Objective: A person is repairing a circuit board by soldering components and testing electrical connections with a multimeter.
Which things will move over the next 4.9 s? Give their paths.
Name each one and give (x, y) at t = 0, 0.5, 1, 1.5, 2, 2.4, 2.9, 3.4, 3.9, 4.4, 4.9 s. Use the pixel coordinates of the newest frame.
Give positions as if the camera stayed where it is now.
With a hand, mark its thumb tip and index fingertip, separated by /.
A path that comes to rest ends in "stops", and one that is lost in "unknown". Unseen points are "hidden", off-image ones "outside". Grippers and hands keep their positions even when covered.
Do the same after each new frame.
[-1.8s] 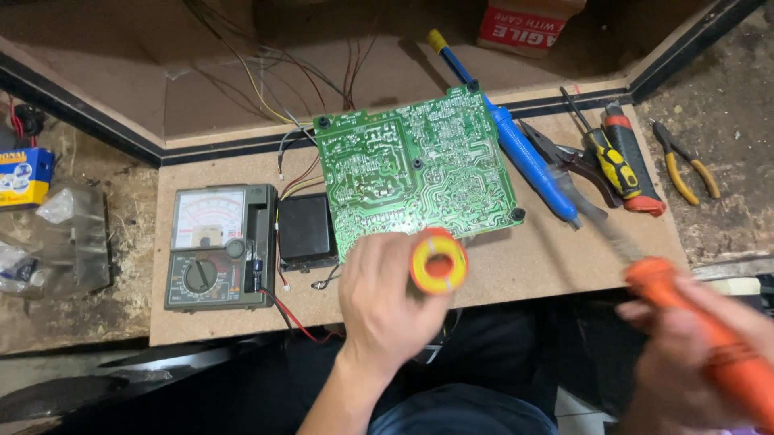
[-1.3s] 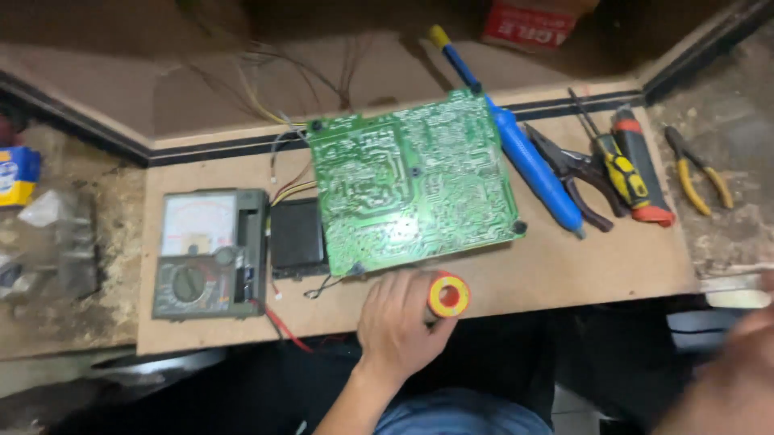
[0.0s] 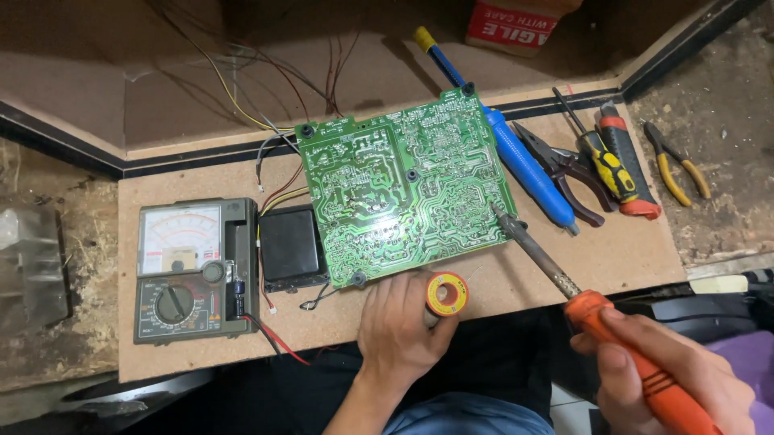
orange soldering iron: (602, 321) (615, 323) outside outside outside outside outside hidden hidden hidden hidden
yellow and red solder spool: (445, 295) (446, 295) (431, 285) (422, 291) (442, 295) outside hidden hidden hidden hidden hidden
red and black utility knife: (626, 163) (626, 163) (626, 163) (626, 163) (626, 163) (626, 163) (665, 177) (703, 188) (722, 196) (582, 274) (530, 285)
green circuit board: (408, 186) (408, 186) (408, 186) (408, 186) (408, 186) (408, 186) (392, 189) (366, 207) (380, 204) (383, 209) (384, 211)
left hand: (451, 305)/(436, 278) (449, 304)/(434, 278) (443, 297)/(424, 263) (425, 286)/(410, 251) (432, 249)/(434, 222) outside (424, 272)/(438, 240) (362, 302)/(360, 281) (440, 306)/(380, 247) (434, 297)/(377, 246) (435, 297)/(381, 247)
right hand: (601, 341)/(624, 319) (621, 345)/(643, 320) outside outside (739, 57)/(740, 53) (625, 224)/(645, 178) (706, 224)/(720, 197) (758, 195)/(739, 183) (682, 192)/(686, 204) (501, 284)/(494, 240) (447, 288)/(442, 257)

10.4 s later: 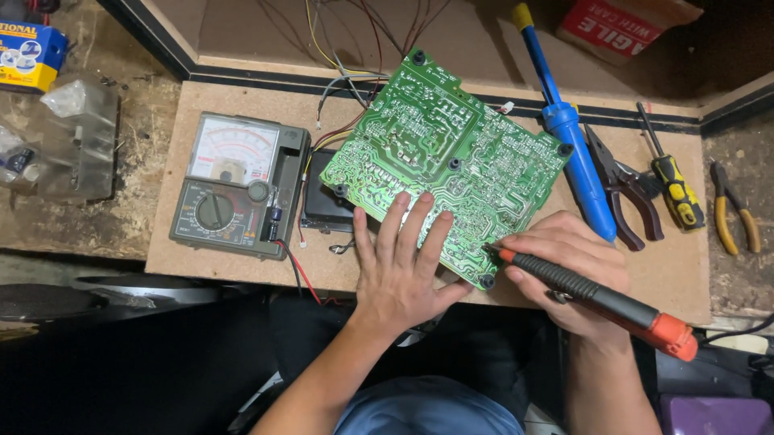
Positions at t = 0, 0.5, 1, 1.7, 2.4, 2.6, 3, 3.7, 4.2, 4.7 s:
red and black utility knife: (595, 297) (597, 299) (605, 286) (606, 279) (607, 282) (608, 286) (610, 284) (609, 286) (611, 282) (617, 291)

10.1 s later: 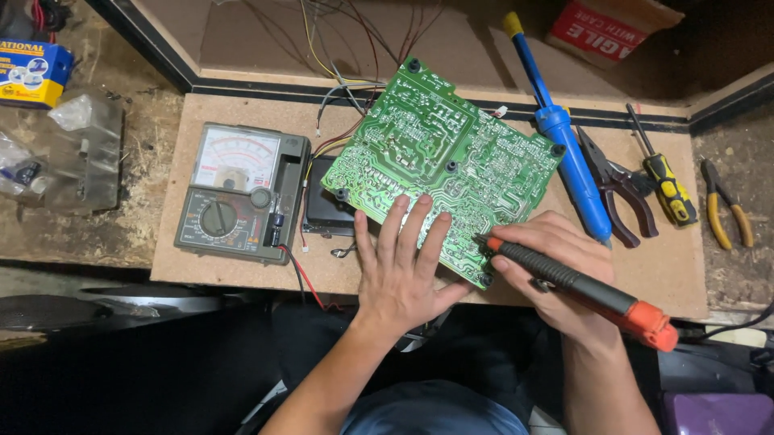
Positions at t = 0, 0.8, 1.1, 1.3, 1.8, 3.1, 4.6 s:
red and black utility knife: (580, 290) (582, 288) (583, 289) (586, 288) (740, 149) (673, 125) (673, 125)
right hand: (491, 265)/(496, 235) (493, 265)/(496, 235) (491, 267)/(494, 237) (495, 267)/(500, 236) (690, 185)/(720, 188) (521, 253)/(512, 237) (518, 265)/(500, 242)

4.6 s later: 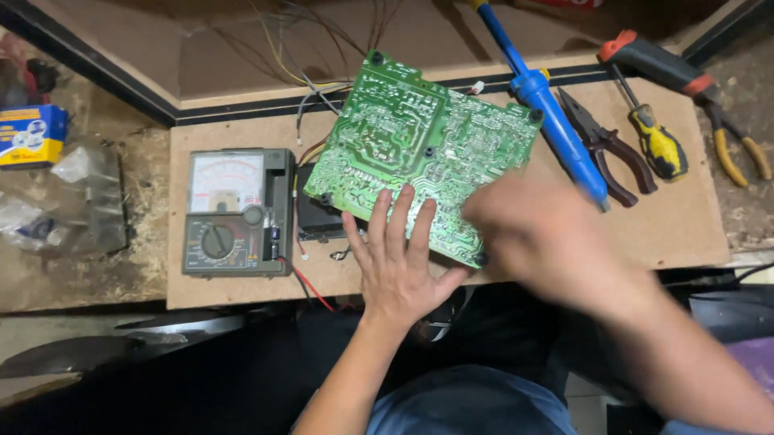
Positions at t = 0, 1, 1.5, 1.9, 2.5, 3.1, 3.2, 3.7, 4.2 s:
red multimeter probe with lead: (310, 286) (310, 286) (310, 286) (310, 286) (310, 286) (310, 286) (310, 286) (310, 286) (370, 333)
left hand: (466, 260)/(427, 203) (463, 254)/(425, 202) (475, 259)/(423, 203) (467, 260)/(424, 204) (470, 260)/(420, 207) (475, 260)/(422, 205) (451, 251)/(422, 204) (450, 282)/(388, 252) (383, 339)/(404, 337)
right hand: (499, 240)/(475, 220) (481, 264)/(457, 238) (509, 216)/(481, 190) (489, 243)/(468, 218) (511, 192)/(489, 165) (498, 216)/(482, 184) (465, 273)/(445, 249) (585, 147)/(618, 86) (423, 378)/(417, 338)

